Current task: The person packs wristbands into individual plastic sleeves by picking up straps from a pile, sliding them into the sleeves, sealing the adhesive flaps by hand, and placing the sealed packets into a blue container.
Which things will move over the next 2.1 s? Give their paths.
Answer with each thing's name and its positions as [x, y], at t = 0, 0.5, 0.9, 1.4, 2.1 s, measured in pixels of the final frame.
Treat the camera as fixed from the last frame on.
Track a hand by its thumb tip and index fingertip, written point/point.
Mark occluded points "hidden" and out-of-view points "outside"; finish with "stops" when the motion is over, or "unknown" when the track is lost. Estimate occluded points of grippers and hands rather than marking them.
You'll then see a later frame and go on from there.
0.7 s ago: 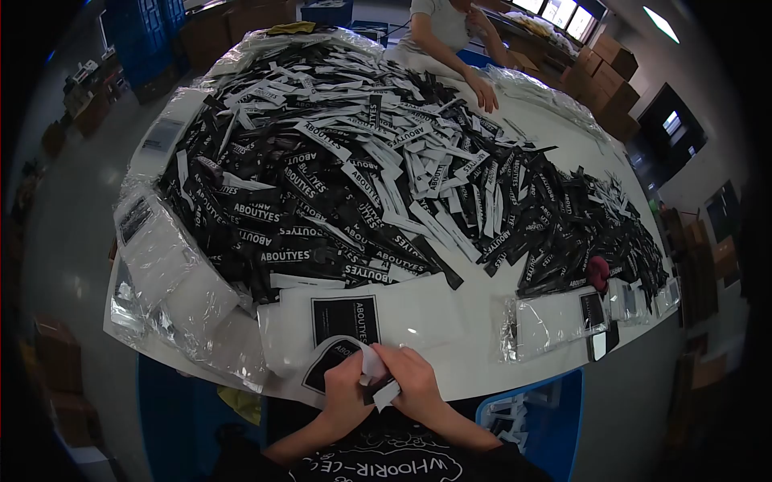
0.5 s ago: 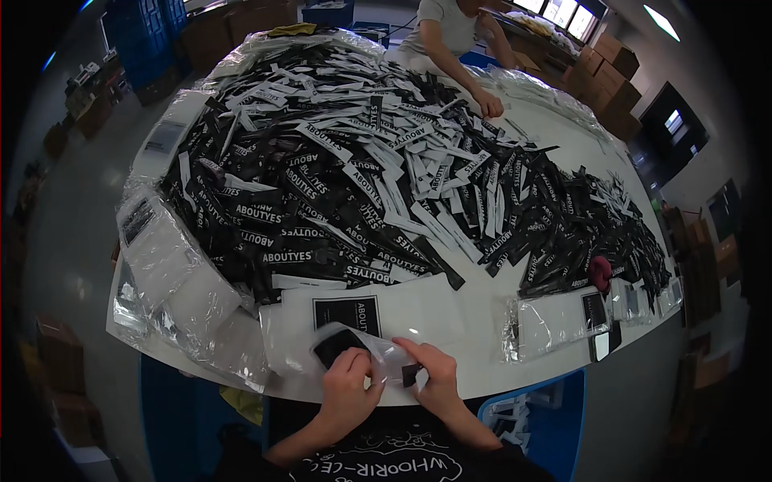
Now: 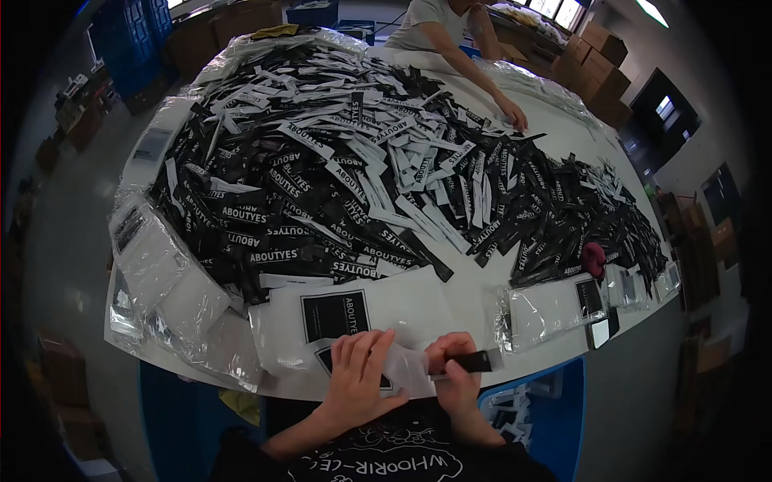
frosted plastic sleeve with black label: [376, 368] [356, 377] [354, 392] [381, 394] [393, 383]
pair of black and white ABOUTYES straps: [464, 364] [431, 352] [414, 349] hidden hidden
left hand: [408, 392]/[392, 334] [397, 389]/[373, 332] [358, 364]/[356, 358] [379, 380]/[377, 374] [387, 376]/[385, 370]
right hand: [446, 361]/[443, 349] [416, 352]/[406, 336] [422, 345]/[429, 323] [389, 385]/[382, 381] [407, 371]/[411, 367]

